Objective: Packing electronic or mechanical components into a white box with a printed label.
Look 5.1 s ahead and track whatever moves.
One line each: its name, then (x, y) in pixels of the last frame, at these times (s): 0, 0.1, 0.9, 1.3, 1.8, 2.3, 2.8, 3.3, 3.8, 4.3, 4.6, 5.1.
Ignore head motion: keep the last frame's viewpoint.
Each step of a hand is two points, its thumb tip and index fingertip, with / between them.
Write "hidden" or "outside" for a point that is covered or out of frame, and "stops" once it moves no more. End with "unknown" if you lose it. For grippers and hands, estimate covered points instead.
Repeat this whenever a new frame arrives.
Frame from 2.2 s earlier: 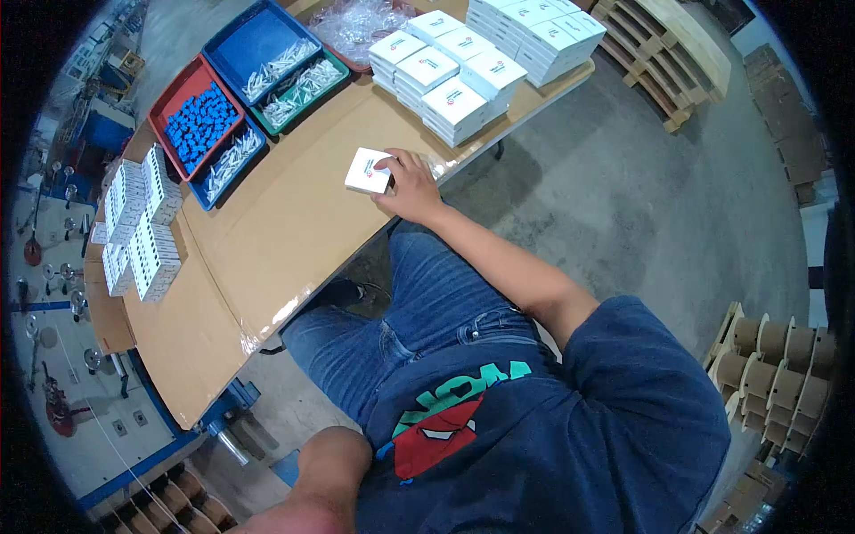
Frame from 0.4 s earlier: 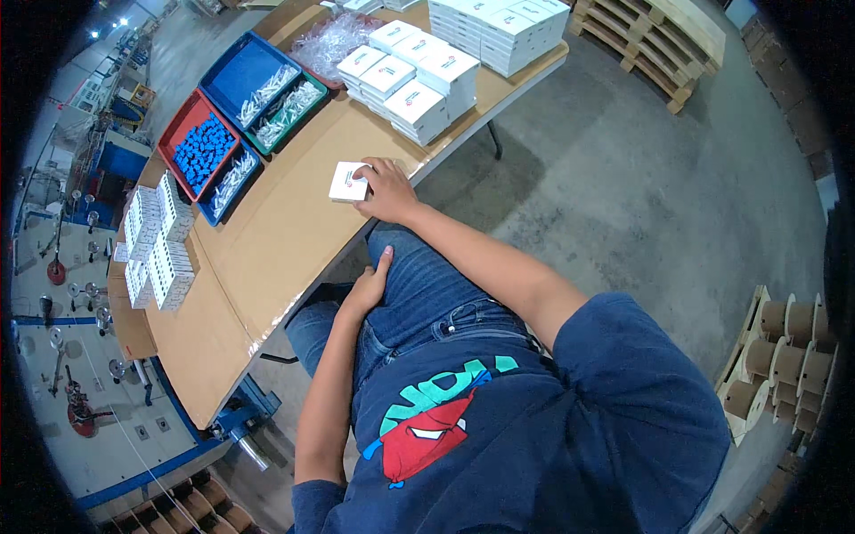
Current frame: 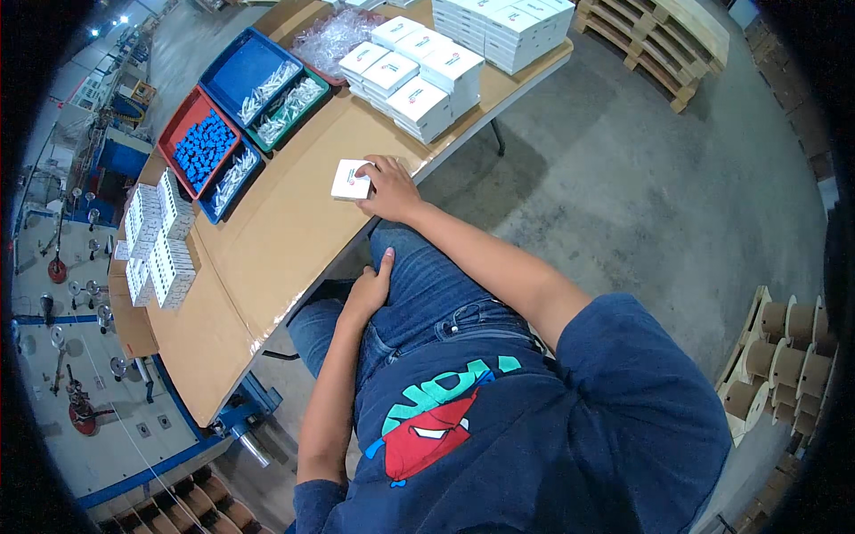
white plastic box base: (351, 187) (351, 187) (351, 187) (351, 187) (351, 187) (329, 199) (319, 215) (308, 212) (297, 228) (282, 227) (284, 229) (291, 232)
white box lid with printed label: (353, 178) (353, 178) (353, 178) (353, 178) (353, 178) (327, 191) (315, 208) (304, 205) (294, 222) (278, 222) (279, 225) (287, 226)
left hand: (390, 249)/(370, 273) (388, 250)/(370, 271) (388, 249)/(367, 269) (388, 247)/(369, 270) (399, 288)/(391, 283) (313, 235)/(327, 243) (323, 211)/(284, 211) (282, 223)/(323, 205) (285, 221)/(313, 208) (276, 225)/(305, 212) (276, 233)/(303, 216) (288, 235)/(311, 218)
right hand: (361, 201)/(361, 175) (361, 201)/(360, 176) (362, 202)/(360, 176) (361, 202)/(359, 176) (366, 202)/(361, 174) (343, 176)/(337, 187) (342, 206)/(331, 202) (317, 236)/(303, 208) (288, 239)/(284, 214) (274, 235)/(267, 218) (276, 239)/(270, 223) (281, 233)/(275, 224)

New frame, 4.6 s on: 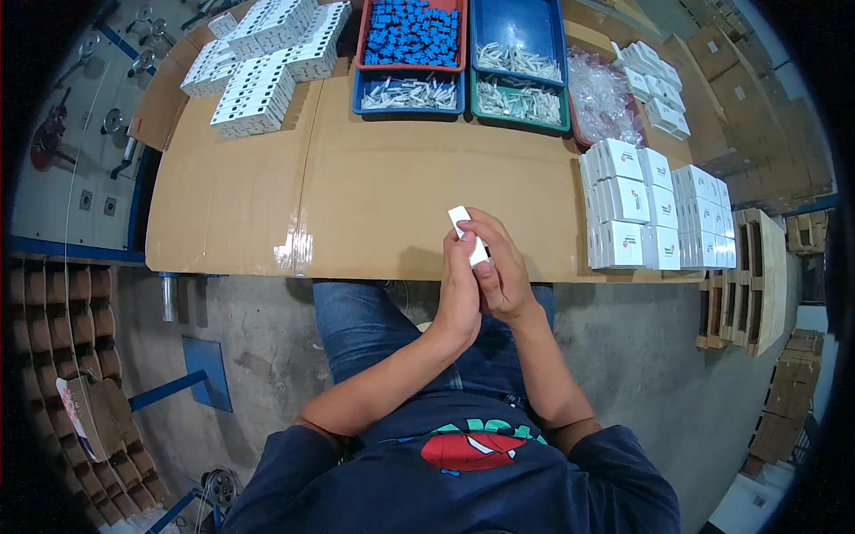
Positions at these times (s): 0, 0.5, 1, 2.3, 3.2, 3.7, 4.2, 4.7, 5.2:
left hand: (455, 232)/(479, 232) (453, 237)/(477, 235) (455, 236)/(478, 235) (425, 242)/(412, 186) (449, 221)/(482, 211) (449, 216)/(477, 207) (453, 223)/(479, 219) (454, 228)/(480, 220) (451, 230)/(477, 224)
right hand: (478, 264)/(465, 222) (481, 258)/(463, 224) (484, 256)/(462, 226) (477, 265)/(461, 199) (479, 285)/(464, 222) (482, 266)/(458, 213) (462, 270)/(456, 208) (474, 267)/(457, 215) (476, 260)/(458, 218)

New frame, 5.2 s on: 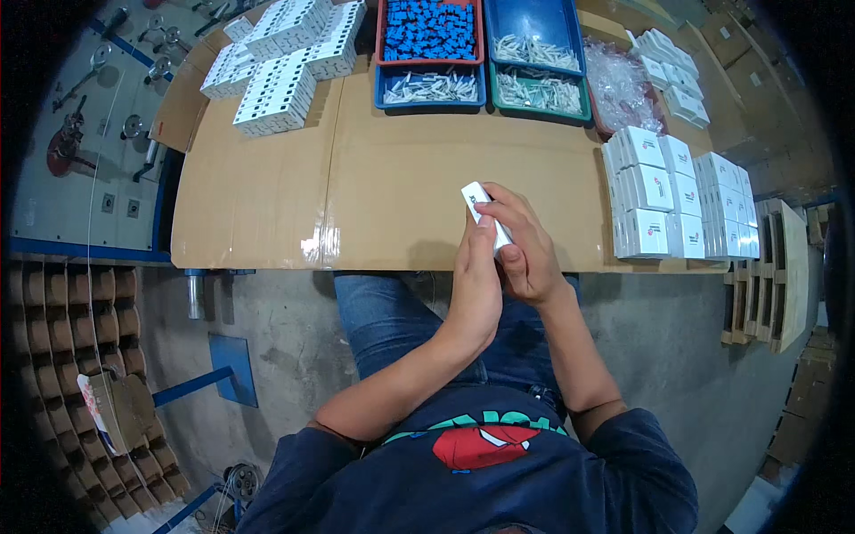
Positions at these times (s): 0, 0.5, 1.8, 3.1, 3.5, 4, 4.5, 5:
white plastic box base: (484, 218) (481, 225) (480, 248) (492, 226) (495, 233) (480, 216) (477, 228) (484, 229)
white box lid with printed label: (492, 215) (495, 218) (498, 247) (511, 228) (515, 233) (498, 209) (494, 209) (515, 184)
left hand: (477, 219)/(502, 213) (475, 226)/(499, 220) (461, 219)/(504, 206) (484, 213)/(488, 187) (492, 226)/(488, 193) (482, 213)/(481, 198) (483, 228)/(476, 201) (492, 242)/(476, 201)
right hand: (503, 247)/(484, 207) (511, 248)/(486, 208) (488, 307)/(477, 211) (490, 262)/(488, 206) (523, 276)/(503, 213) (511, 235)/(501, 194) (517, 225)/(508, 200) (545, 199)/(537, 179)

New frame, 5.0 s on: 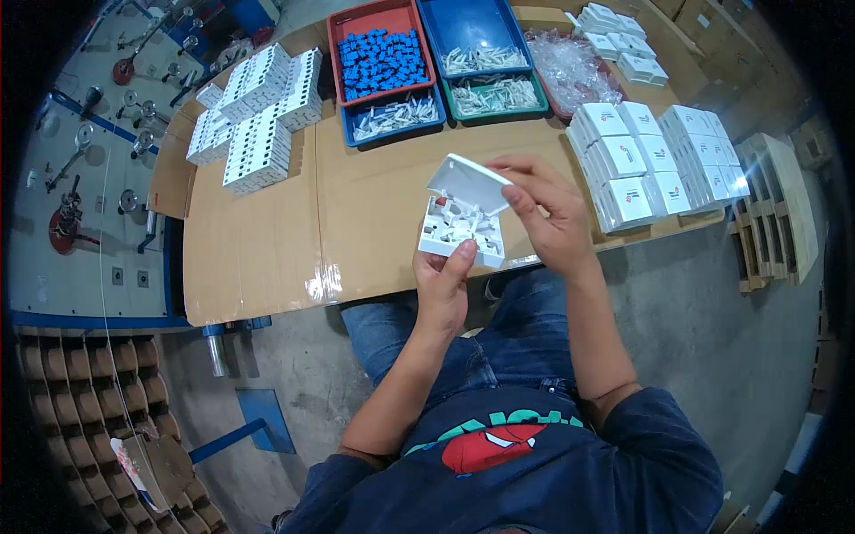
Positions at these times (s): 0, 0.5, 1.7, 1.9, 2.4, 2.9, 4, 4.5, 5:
white plastic box base: (461, 232) (456, 238) (430, 212) stops
white box lid with printed label: (470, 183) (463, 194) (507, 202) (510, 195) stops
small clear plastic bag: hidden hidden hidden hidden hidden hidden hidden (574, 45) (600, 62)
left hand: (469, 242)/(449, 208) (475, 248)/(431, 216) (453, 232)/(402, 200) (448, 239)/(398, 210) (444, 245)/(400, 216) (435, 253)/(396, 221) (439, 265)/(396, 235) (438, 260)/(397, 230) (429, 242)/(396, 217)
right hand: (503, 190)/(492, 173) (500, 207)/(494, 185) (503, 230)/(506, 207) (511, 224)/(511, 202) (512, 228)/(515, 201) (587, 104)/(578, 98) (574, 58)/(570, 52) (576, 43)/(575, 38) (597, 45)/(594, 45)

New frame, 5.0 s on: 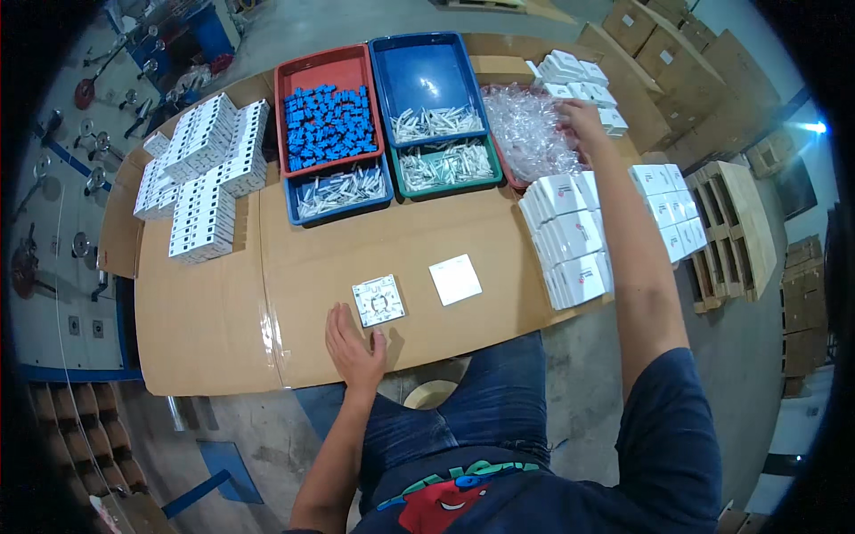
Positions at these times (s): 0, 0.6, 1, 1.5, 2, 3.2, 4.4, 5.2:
small clear plastic bag: (558, 123) (524, 225) (469, 293) (441, 317) (429, 331) (432, 348) (426, 351) (420, 347)
left hand: (377, 329)/(343, 305) (440, 320)/(436, 305) (467, 306)/(466, 308) (438, 319)/(432, 311) (418, 322)/(417, 316) (423, 332)/(425, 327) (436, 361)/(425, 337) (423, 355)/(415, 332)
right hand: (556, 105)/(553, 103) (534, 218)/(528, 209) (487, 281)/(480, 276) (460, 304)/(452, 299) (438, 327)/(436, 320) (438, 355)/(441, 347) (452, 357)/(433, 352) (448, 356)/(432, 347)

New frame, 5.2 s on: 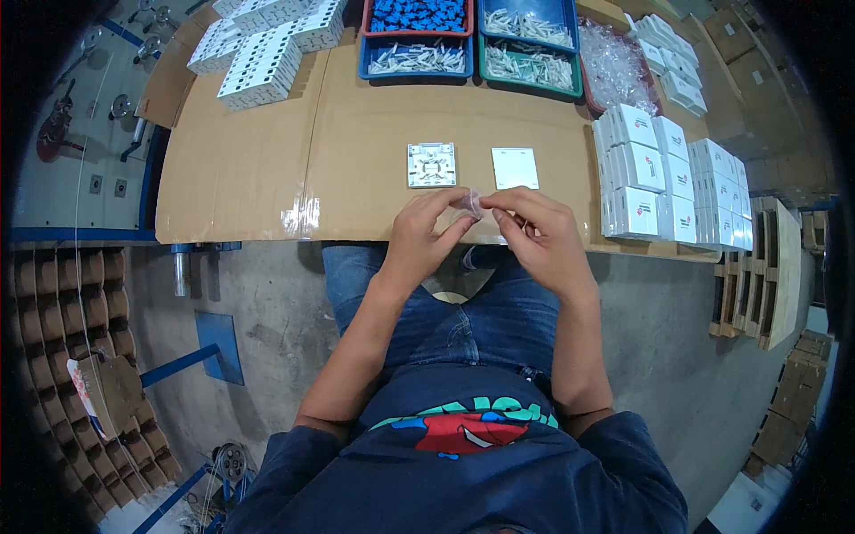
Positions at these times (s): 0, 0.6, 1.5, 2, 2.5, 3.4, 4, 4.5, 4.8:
small clear plastic bag: (470, 207) (469, 215) (467, 216) (459, 215) (456, 207) (449, 222) (450, 224) (447, 221) (444, 202)
small thin component: hidden hidden hidden hidden hidden hidden (548, 63) (563, 62) (548, 112)
left hand: (469, 222)/(468, 193) (471, 225)/(472, 192) (476, 227)/(471, 196) (472, 223)/(462, 183) (473, 211)/(465, 186) (461, 229)/(446, 205) (465, 235)/(456, 208) (459, 230)/(452, 206) (457, 206)/(442, 184)
right hand: (500, 220)/(487, 205) (489, 230)/(479, 213) (491, 224)/(488, 215) (486, 218)/(482, 211) (483, 209)/(476, 197) (548, 82)/(546, 79) (544, 75)/(547, 74) (564, 64)/(560, 63) (549, 112)/(548, 108)

